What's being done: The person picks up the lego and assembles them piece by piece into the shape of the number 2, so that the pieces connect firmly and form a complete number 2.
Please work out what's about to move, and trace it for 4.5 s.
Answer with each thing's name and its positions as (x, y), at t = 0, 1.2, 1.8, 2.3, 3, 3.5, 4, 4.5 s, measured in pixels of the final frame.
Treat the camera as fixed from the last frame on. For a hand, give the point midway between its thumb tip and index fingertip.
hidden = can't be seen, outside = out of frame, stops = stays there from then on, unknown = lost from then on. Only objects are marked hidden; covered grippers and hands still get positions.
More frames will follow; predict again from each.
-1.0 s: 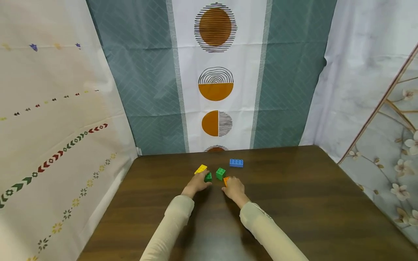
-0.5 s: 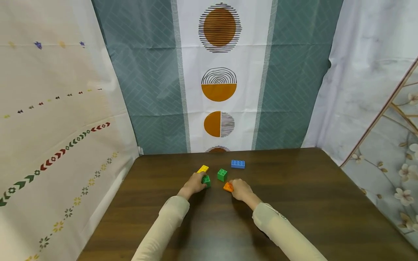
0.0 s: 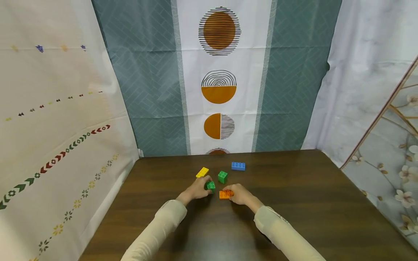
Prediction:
square green lego brick: (210, 186) (222, 190) stops
left hand: (210, 188) (221, 190) (221, 191) (221, 194) stops
right hand: (225, 196) (225, 196) (225, 195) (225, 196) (227, 192) (244, 173) (242, 165) (234, 167)

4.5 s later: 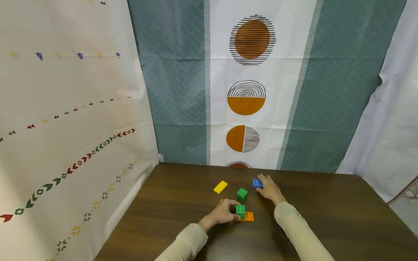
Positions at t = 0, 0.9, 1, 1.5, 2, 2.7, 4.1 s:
long blue lego brick: (258, 183) (261, 185) (262, 185) (256, 189) (251, 196) (246, 206) (245, 206)
right hand: (256, 183) (259, 187) (259, 186) (252, 190) (248, 197) (243, 206) (242, 206)

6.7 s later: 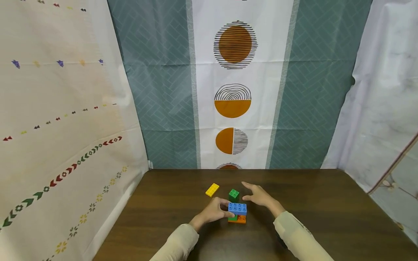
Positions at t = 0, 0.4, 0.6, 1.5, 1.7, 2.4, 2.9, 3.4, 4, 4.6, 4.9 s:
square green lego brick: (234, 195) (234, 195) (234, 195) (239, 194) (243, 192) (251, 192) (247, 201) (244, 203) stops
right hand: (240, 191) (235, 194) (234, 195) (237, 193) (241, 191) (248, 190) (243, 199) (240, 204) stops

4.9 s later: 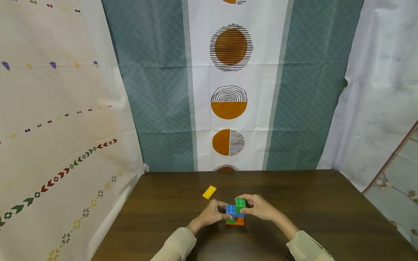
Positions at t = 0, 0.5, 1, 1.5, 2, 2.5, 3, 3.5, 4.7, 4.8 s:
flat yellow lego plate: (209, 192) (209, 192) (209, 192) (209, 192) (209, 192) (211, 191) (212, 190) (213, 191) (222, 190) (224, 190)
left hand: (232, 215) (232, 215) (231, 215) (230, 215) (212, 196) (204, 188) (208, 191) (211, 194) (219, 192) (221, 192)

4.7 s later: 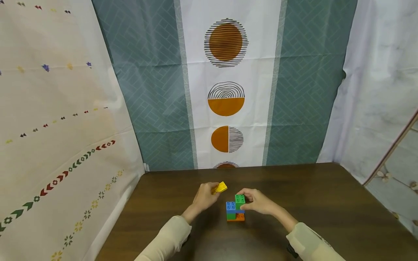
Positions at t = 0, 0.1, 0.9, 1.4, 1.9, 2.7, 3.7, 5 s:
square green lego brick: (240, 201) (240, 201) (240, 201) (240, 201) (240, 201) (240, 201) (240, 201) (241, 191)
long blue lego brick: (233, 208) (233, 208) (233, 208) (233, 208) (233, 208) (233, 208) (233, 208) (236, 199)
flat yellow lego plate: (221, 187) (223, 188) (236, 197) (238, 198) (238, 198) (239, 198) (237, 198) (238, 182)
left hand: (218, 189) (220, 189) (235, 198) (237, 198) (237, 198) (237, 198) (236, 199) (230, 205)
right hand: (236, 203) (236, 203) (236, 203) (237, 204) (236, 204) (236, 203) (236, 204) (240, 188)

